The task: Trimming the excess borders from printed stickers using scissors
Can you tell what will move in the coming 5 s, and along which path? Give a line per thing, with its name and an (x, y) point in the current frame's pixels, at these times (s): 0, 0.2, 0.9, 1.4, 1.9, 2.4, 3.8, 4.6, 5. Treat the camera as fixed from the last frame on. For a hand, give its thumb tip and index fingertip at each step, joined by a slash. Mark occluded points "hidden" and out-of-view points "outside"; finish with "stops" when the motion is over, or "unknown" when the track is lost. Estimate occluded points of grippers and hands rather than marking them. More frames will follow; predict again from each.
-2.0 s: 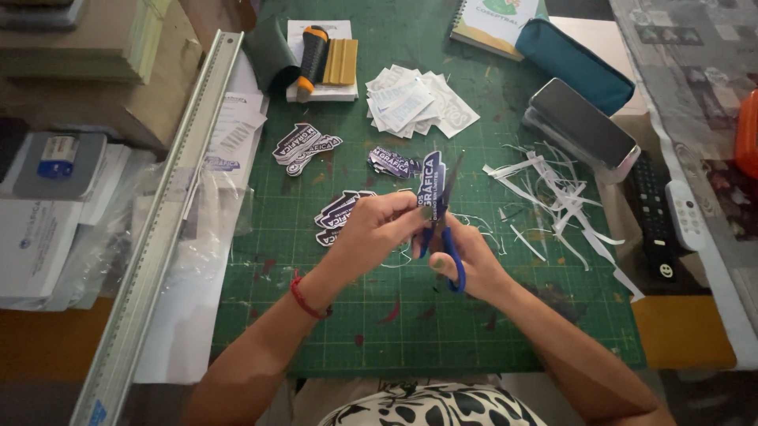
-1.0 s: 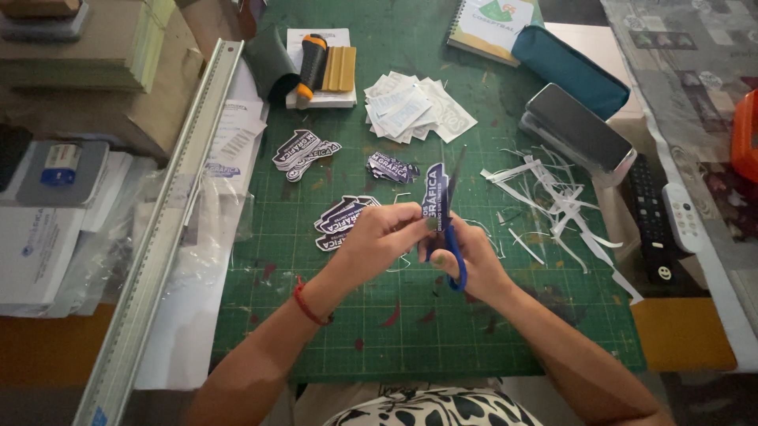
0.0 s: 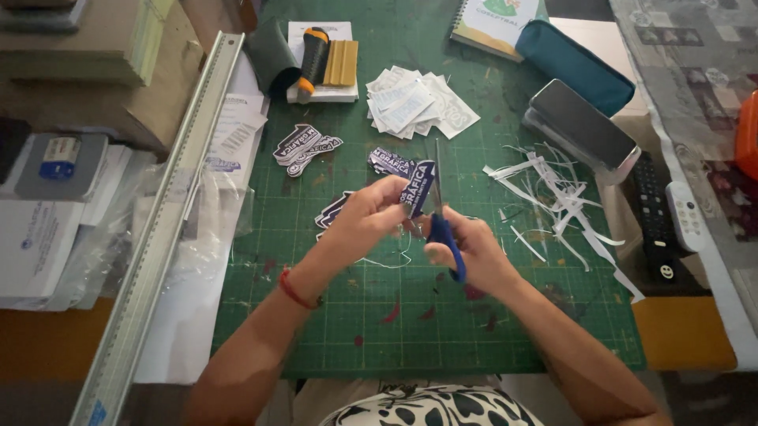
blue-handled scissors: (439, 218) (432, 220) (430, 226) (434, 224) (431, 224) (422, 233) (439, 228) (440, 223) (462, 206)
purple SOMOS M GRÁFICA sticker: (417, 191) (413, 195) (414, 207) (421, 210) (413, 208) (404, 206) (427, 221) (430, 222) (419, 226)
left hand: (412, 209)/(422, 200) (409, 201)/(421, 196) (412, 199)/(416, 210) (421, 204)/(425, 215) (411, 202)/(417, 211) (403, 201)/(406, 215) (429, 216)/(428, 236) (421, 211)/(423, 233) (420, 221)/(410, 234)
right hand: (417, 252)/(422, 240) (412, 256)/(422, 241) (409, 261)/(408, 243) (410, 258)/(410, 245) (413, 260)/(414, 248) (409, 271)/(413, 257) (419, 266)/(409, 244) (422, 266)/(419, 251) (436, 239)/(435, 227)

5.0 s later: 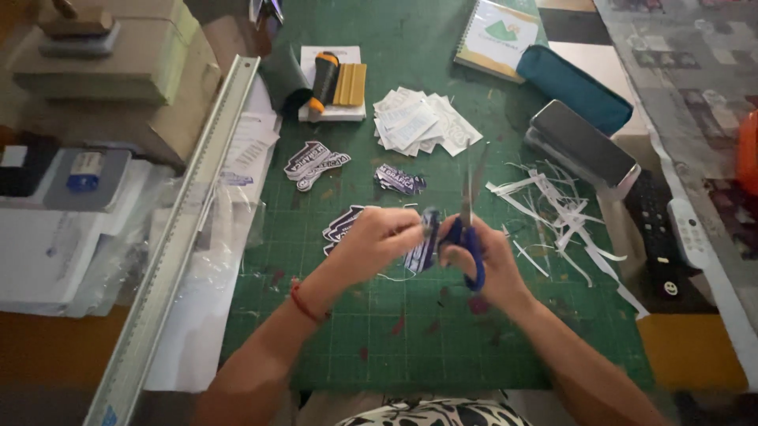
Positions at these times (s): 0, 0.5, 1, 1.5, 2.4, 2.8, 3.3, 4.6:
blue-handled scissors: (465, 221) (471, 216) (477, 218) (481, 216) (436, 241) stops
purple SOMOS M GRÁFICA sticker: (424, 240) (443, 249) (428, 232) (426, 237) (400, 205) (405, 211) stops
left hand: (425, 235)/(415, 248) (440, 261)/(447, 258) (433, 233)/(434, 243) (439, 242)/(434, 246) (412, 215)/(407, 243) (418, 217)/(411, 248) (422, 216)/(421, 239) (421, 220)/(417, 235)
right hand: (440, 253)/(440, 241) (445, 237)/(447, 238) (448, 235)/(449, 239) (450, 237)/(453, 234) (416, 276)/(408, 254) (412, 285)/(409, 260) (413, 287)/(418, 262) (422, 283)/(421, 269)

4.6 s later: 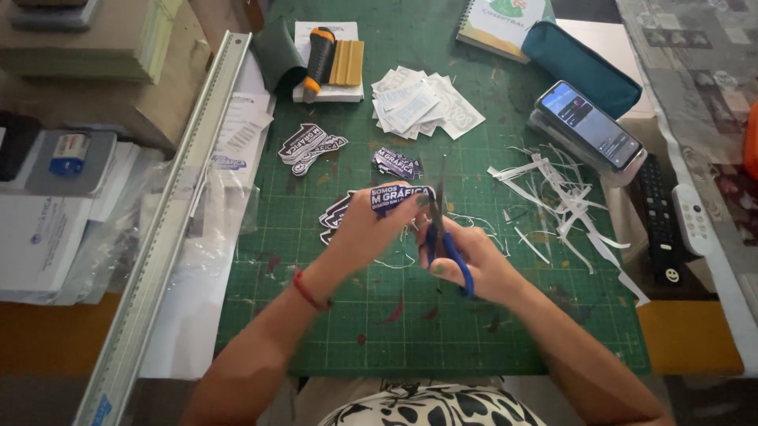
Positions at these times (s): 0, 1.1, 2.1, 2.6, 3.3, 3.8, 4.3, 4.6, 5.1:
blue-handled scissors: (437, 226) (437, 226) (435, 227) (430, 232) (454, 219) (440, 223) (426, 234) stops
purple SOMOS M GRÁFICA sticker: (402, 198) (401, 197) (400, 199) (395, 204) (414, 220) (413, 187) stops
left hand: (420, 204)/(416, 219) (422, 205)/(415, 226) (420, 206)/(412, 227) (412, 214)/(409, 231) (424, 242)/(416, 254) (411, 205)/(409, 214) (409, 205)/(399, 211) stops
right hand: (421, 269)/(419, 254) (423, 263)/(420, 251) (425, 270)/(420, 252) (424, 278)/(420, 263) (432, 246)/(434, 242) (425, 250)/(425, 241) (410, 279)/(409, 254) stops

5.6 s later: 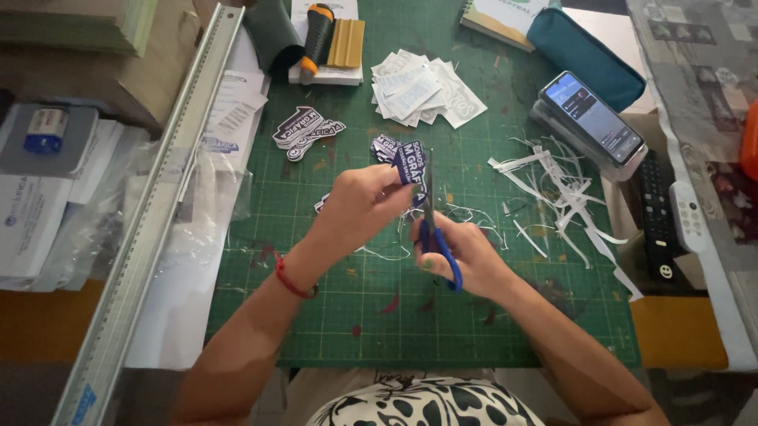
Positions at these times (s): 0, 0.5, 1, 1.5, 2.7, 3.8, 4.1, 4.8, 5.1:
purple SOMOS M GRÁFICA sticker: (412, 174) (420, 175) (421, 179) (422, 174) (410, 182) (416, 184) stops
left hand: (412, 191)/(402, 201) (410, 189)/(409, 200) (409, 192)/(409, 203) (419, 197)/(411, 208) (407, 203)/(395, 217) (414, 205)/(410, 217) stops
right hand: (413, 263)/(412, 247) (413, 271)/(416, 254) (419, 274)/(410, 249) (421, 264)/(413, 243) (424, 274)/(428, 257) (428, 272)/(421, 253) stops

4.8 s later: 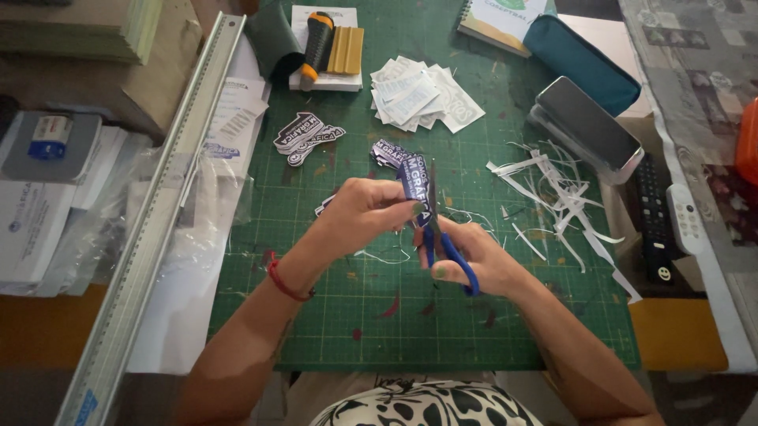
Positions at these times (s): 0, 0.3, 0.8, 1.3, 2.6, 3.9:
purple SOMOS M GRÁFICA sticker: (416, 189) (416, 187) (415, 189) (416, 192) (425, 199) (431, 207)
left hand: (417, 208)/(408, 222) (416, 205)/(407, 221) (414, 208)/(406, 222) (417, 213)/(409, 226) (424, 198)/(421, 213) (432, 209)/(423, 231)

